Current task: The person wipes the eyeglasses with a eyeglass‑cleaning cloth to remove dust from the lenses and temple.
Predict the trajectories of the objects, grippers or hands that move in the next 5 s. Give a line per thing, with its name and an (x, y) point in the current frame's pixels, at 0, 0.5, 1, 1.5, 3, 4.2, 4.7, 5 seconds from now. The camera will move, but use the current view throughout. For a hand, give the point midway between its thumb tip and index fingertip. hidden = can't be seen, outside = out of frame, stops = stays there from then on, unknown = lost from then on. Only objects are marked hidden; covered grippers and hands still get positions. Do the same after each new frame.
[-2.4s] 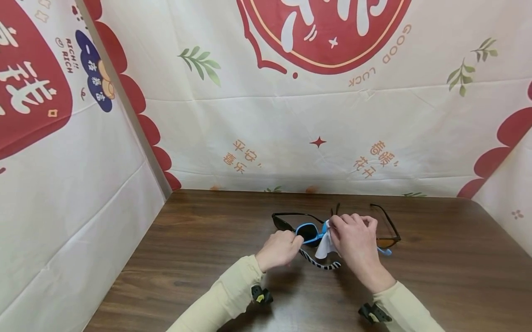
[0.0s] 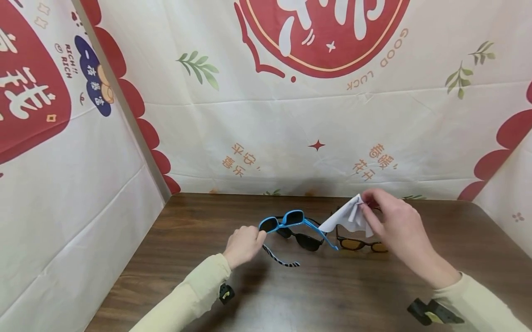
blue-framed sunglasses: (283, 224) (283, 217) (290, 216) (299, 220) (284, 207) (293, 215) (301, 221) (298, 220)
white cleaning cloth: (349, 217) (345, 242) (339, 247) (334, 234) (336, 259) (326, 243) (322, 236) (323, 241)
left hand: (267, 239) (268, 231) (274, 232) (282, 237) (269, 222) (277, 232) (283, 238) (280, 235)
right hand: (368, 205) (360, 231) (349, 233) (345, 220) (344, 247) (342, 231) (340, 223) (340, 227)

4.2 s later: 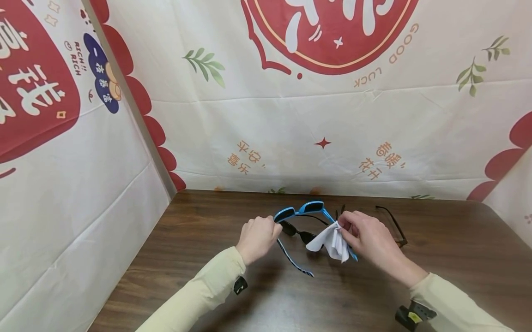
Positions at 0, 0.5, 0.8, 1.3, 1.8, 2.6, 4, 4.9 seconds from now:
blue-framed sunglasses: (298, 213) (306, 219) (303, 218) (297, 214) (295, 213) (299, 215) (311, 225) (302, 216)
white cleaning cloth: (331, 242) (327, 235) (328, 239) (334, 259) (336, 265) (305, 274) (304, 257) (298, 278)
left hand: (282, 230) (288, 236) (285, 234) (278, 227) (278, 224) (283, 229) (300, 248) (289, 233)
right hand: (348, 230) (345, 222) (346, 226) (353, 245) (351, 254) (315, 257) (307, 241) (311, 270)

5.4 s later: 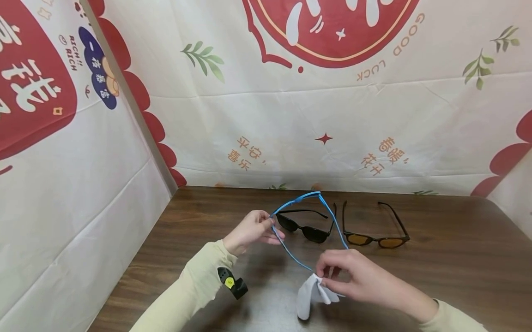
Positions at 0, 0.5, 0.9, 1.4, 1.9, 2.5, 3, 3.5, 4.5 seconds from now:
blue-framed sunglasses: (298, 201) (311, 213) (315, 223) (310, 219) (269, 202) (230, 172) (254, 194) (258, 199) (264, 200)
white cleaning cloth: (313, 294) (298, 276) (290, 268) (306, 295) (349, 275) (367, 224) (368, 213) (367, 215) (366, 222)
left hand: (284, 223) (294, 240) (299, 246) (289, 242) (247, 219) (219, 185) (251, 207) (258, 220) (289, 217)
right hand: (328, 280) (307, 260) (297, 249) (310, 276) (365, 263) (381, 214) (378, 203) (379, 205) (381, 213)

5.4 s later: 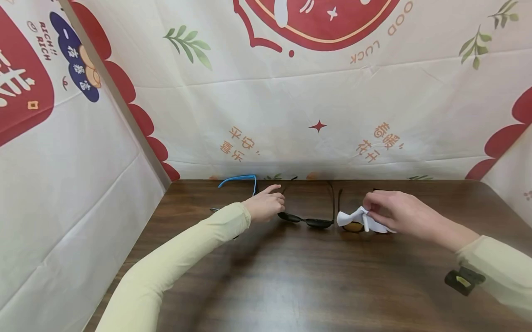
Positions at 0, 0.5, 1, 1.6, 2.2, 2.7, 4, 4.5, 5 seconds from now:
black sunglasses: (304, 219) (306, 208) (321, 197) (324, 206) (322, 201) (321, 201) (325, 206) (323, 207) (325, 211)
white cleaning cloth: (362, 220) (360, 222) (339, 214) (329, 218) (316, 215) (326, 214) (319, 211) (314, 233) (325, 223)
left hand: (285, 215) (286, 210) (302, 218) (315, 234) (314, 229) (313, 227) (316, 233) (312, 231) (313, 236)
right hand: (375, 214) (374, 213) (355, 202) (333, 212) (322, 219) (329, 208) (330, 214) (328, 235) (334, 220)

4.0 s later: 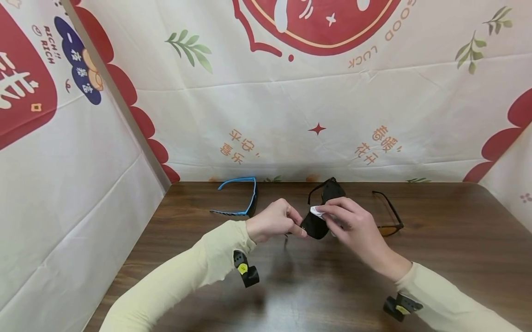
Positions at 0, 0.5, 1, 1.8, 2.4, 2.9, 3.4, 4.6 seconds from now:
black sunglasses: (324, 207) (321, 208) (324, 212) (321, 206) (316, 210) (320, 217) (313, 213) (308, 213)
white cleaning cloth: (318, 212) (313, 234) (324, 224) (318, 236) (347, 209) (341, 200) (331, 217) (328, 214)
left hand: (315, 235) (311, 233) (312, 238) (306, 231) (302, 232) (303, 238) (296, 235) (292, 234)
right hand: (329, 215) (327, 237) (332, 222) (330, 239) (360, 197) (343, 197) (339, 218) (338, 217)

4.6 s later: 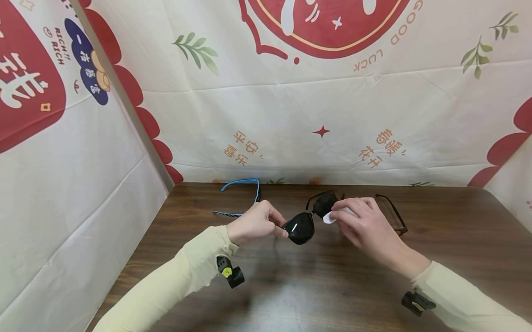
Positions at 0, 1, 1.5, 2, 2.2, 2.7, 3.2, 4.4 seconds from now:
black sunglasses: (313, 215) (313, 215) (317, 222) (316, 220) (314, 218) (308, 197) (313, 201) (315, 213)
white cleaning cloth: (332, 217) (324, 218) (342, 211) (324, 210) (325, 218) (334, 232) (310, 231) (304, 232)
left hand: (296, 236) (295, 234) (298, 241) (299, 239) (297, 236) (293, 217) (296, 214) (301, 239)
right hand: (342, 219) (335, 221) (348, 206) (333, 211) (335, 220) (345, 225) (329, 220) (312, 213)

